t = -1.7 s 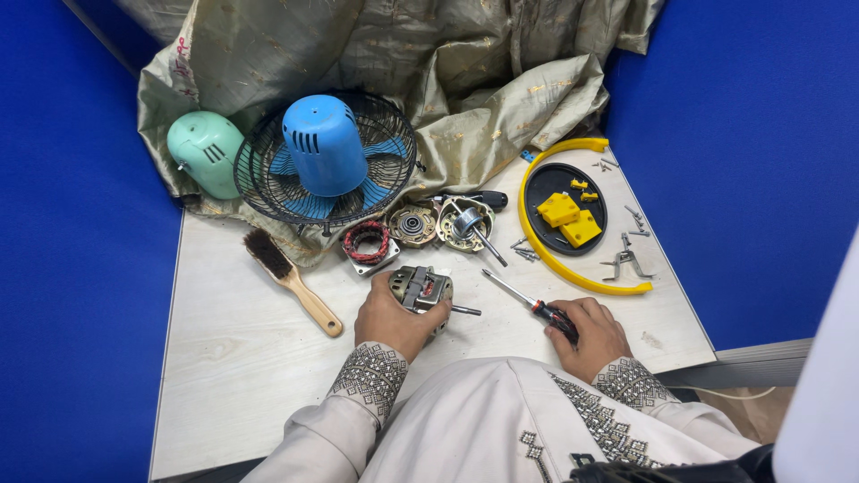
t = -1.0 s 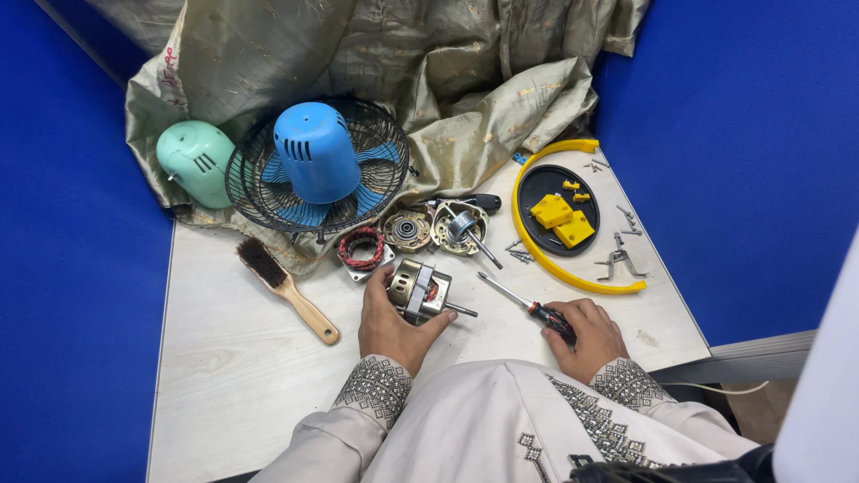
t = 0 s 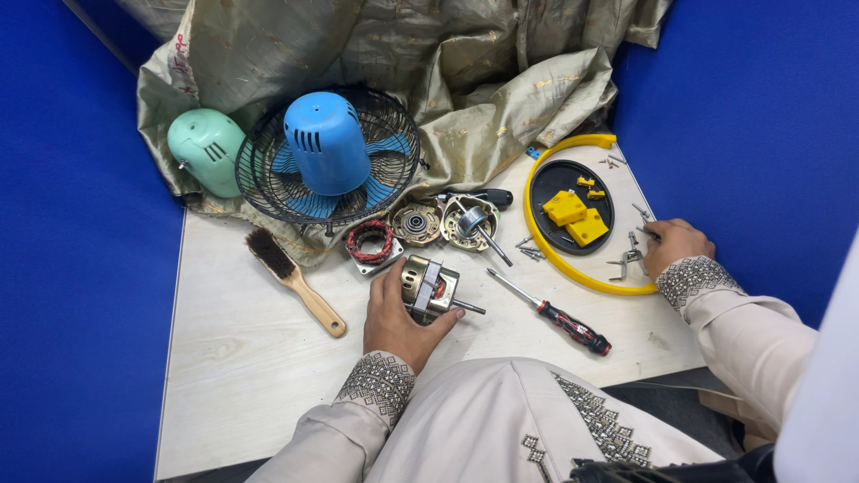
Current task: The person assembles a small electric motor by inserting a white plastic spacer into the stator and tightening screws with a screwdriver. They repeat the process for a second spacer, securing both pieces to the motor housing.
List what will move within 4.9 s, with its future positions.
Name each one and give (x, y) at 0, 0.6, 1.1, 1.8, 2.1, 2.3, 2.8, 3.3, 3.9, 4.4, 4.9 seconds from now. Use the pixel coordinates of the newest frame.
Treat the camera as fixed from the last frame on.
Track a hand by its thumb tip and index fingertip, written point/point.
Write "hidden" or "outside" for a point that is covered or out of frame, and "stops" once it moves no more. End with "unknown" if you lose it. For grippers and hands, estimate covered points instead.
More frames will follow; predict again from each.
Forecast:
small metal electric motor with shaft: (428, 288) (427, 294) (441, 313) (467, 335) stops
long silver screw: (648, 232) (638, 211) (488, 275) (454, 296) (452, 298) (451, 294) (456, 254) (459, 242) (520, 222) (524, 221) (533, 219)
left hand: (462, 317)/(401, 255) (463, 322)/(399, 258) (458, 299)/(448, 263) (462, 300)/(455, 291) (461, 300)/(454, 288) (460, 302)/(457, 287) (452, 257)/(453, 250) (454, 242)/(455, 241) (524, 228)/(522, 218) (519, 220)/(521, 214) (522, 227)/(520, 228)
right hand: (652, 243)/(648, 228) (641, 229)/(640, 221) (508, 273)/(501, 261) (482, 284)/(475, 285) (477, 288)/(474, 294) (477, 285)/(473, 291) (473, 249)/(468, 253) (468, 253)/(463, 243) (539, 219)/(535, 219) (531, 229)/(527, 216) (551, 220)/(546, 209)

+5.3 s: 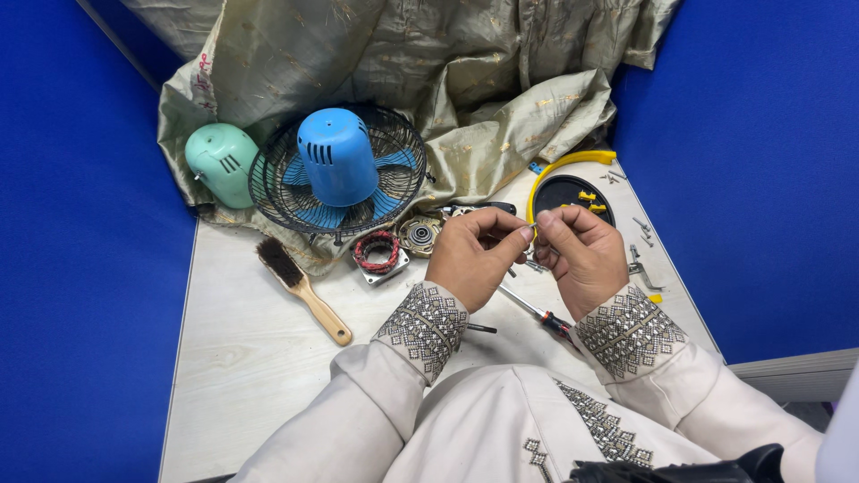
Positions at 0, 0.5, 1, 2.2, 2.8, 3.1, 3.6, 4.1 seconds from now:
long silver screw: (532, 227) (525, 220) (502, 221) (470, 258) (489, 279) stops
left hand: (529, 234)/(530, 235) (515, 231)/(517, 232) (498, 227)/(500, 228) (468, 262)/(466, 263) (485, 286)/(481, 286) (492, 285)/(485, 271) (480, 269)/(476, 249) (471, 261)/(463, 241)
right hand: (547, 218)/(541, 220) (574, 217)/(531, 217) (580, 201)/(517, 229) (526, 236)/(481, 256) (502, 279)/(499, 272) stops

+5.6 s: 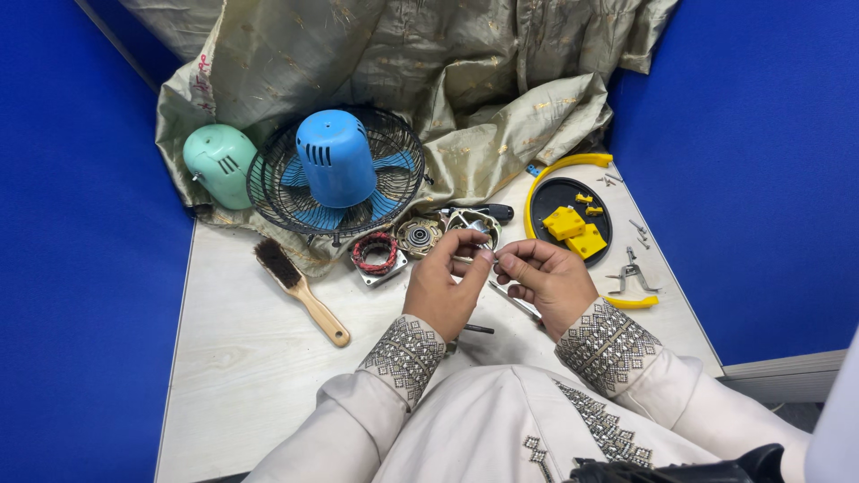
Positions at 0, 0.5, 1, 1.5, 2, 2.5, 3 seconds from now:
left hand: (487, 258)/(482, 243) (477, 244)/(478, 239) (483, 256)/(481, 246) (491, 257)/(489, 248) (484, 234)/(483, 256) (484, 245)/(480, 256) (480, 250)/(474, 256)

